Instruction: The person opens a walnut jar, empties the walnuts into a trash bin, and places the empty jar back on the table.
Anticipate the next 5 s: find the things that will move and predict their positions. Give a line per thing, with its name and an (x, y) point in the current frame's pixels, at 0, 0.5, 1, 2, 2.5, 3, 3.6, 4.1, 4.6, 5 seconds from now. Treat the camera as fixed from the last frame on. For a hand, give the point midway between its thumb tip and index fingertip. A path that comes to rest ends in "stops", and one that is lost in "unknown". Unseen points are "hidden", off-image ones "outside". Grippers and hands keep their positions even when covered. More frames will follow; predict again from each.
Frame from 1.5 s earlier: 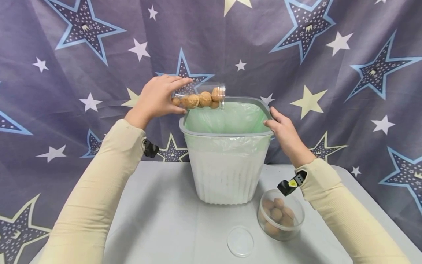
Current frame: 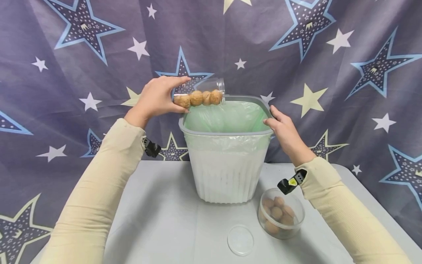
tall clear plastic jar: (198, 94) (200, 97) (200, 98) (198, 98) (198, 98) (198, 99) (200, 102) stops
bunch of walnuts: (198, 98) (198, 101) (198, 101) (201, 105) (199, 105) (199, 106) (214, 111) (214, 111) (214, 115) hidden

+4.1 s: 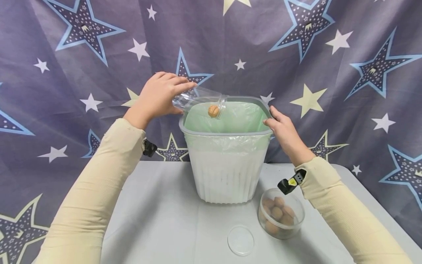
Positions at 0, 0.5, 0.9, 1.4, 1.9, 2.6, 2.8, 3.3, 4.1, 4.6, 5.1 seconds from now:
tall clear plastic jar: (200, 100) (202, 104) (201, 103) (201, 98) (199, 98) (171, 100) (165, 108) (153, 135) (164, 168) stops
left hand: (185, 100) (186, 101) (186, 99) (186, 98) (185, 99) (163, 105) (159, 113) (153, 141) (161, 170) (164, 169) (160, 167)

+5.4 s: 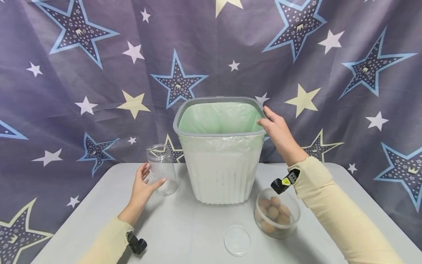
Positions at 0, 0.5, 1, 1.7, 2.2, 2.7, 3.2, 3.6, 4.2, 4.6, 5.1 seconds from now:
wide round lidded container of walnuts: (277, 213) (277, 213) (277, 213) (277, 213) (277, 213) (277, 213) (276, 212) (277, 212) (276, 212) (275, 211) (268, 210)
left hand: (152, 170) (150, 175) (162, 187) (198, 210) (228, 209) (253, 207) (262, 204) (262, 205) (263, 205) (262, 204) (255, 204)
right hand: (257, 112) (267, 115) (285, 154) (285, 197) (287, 203) (285, 203) (283, 206) (282, 209) (280, 206) (280, 203) (273, 203)

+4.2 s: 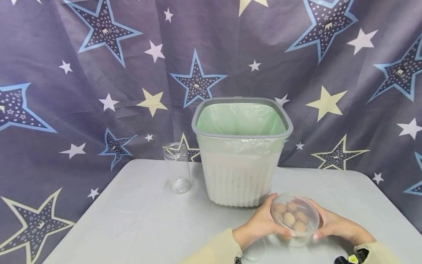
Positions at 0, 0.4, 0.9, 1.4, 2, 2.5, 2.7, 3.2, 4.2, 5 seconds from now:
wide round lidded container of walnuts: (295, 219) (294, 218) (286, 216) (271, 218) (259, 219) (253, 211) (252, 211) (251, 210) (249, 206) (249, 201)
left hand: (280, 210) (280, 210) (273, 209) (258, 210) (242, 210) (236, 205) (234, 205) (234, 204) (235, 200) (235, 196)
right hand: (299, 213) (299, 210) (292, 209) (278, 212) (265, 210) (261, 207) (259, 207) (256, 208) (252, 205) (252, 201)

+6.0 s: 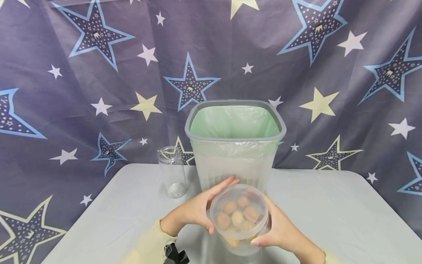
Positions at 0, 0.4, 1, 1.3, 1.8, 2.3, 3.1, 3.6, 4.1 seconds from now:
wide round lidded container of walnuts: (239, 217) (238, 222) (234, 223) (233, 224) (229, 228) (233, 231) (236, 223) (238, 220) (240, 219)
left hand: (218, 199) (218, 202) (217, 206) (215, 208) (213, 216) (215, 221) (219, 217) (223, 213) (226, 212)
right hand: (246, 212) (245, 215) (241, 218) (240, 219) (236, 225) (240, 226) (240, 222) (241, 219) (242, 218)

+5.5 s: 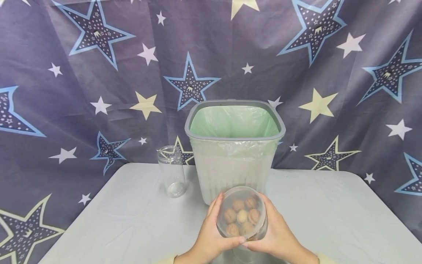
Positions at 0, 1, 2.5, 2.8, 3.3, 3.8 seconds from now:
wide round lidded container of walnuts: (242, 216) (244, 217) (238, 229) stops
left hand: (228, 212) (219, 206) (221, 216) stops
right hand: (243, 215) (245, 218) (243, 227) (243, 227) (247, 224) (243, 226)

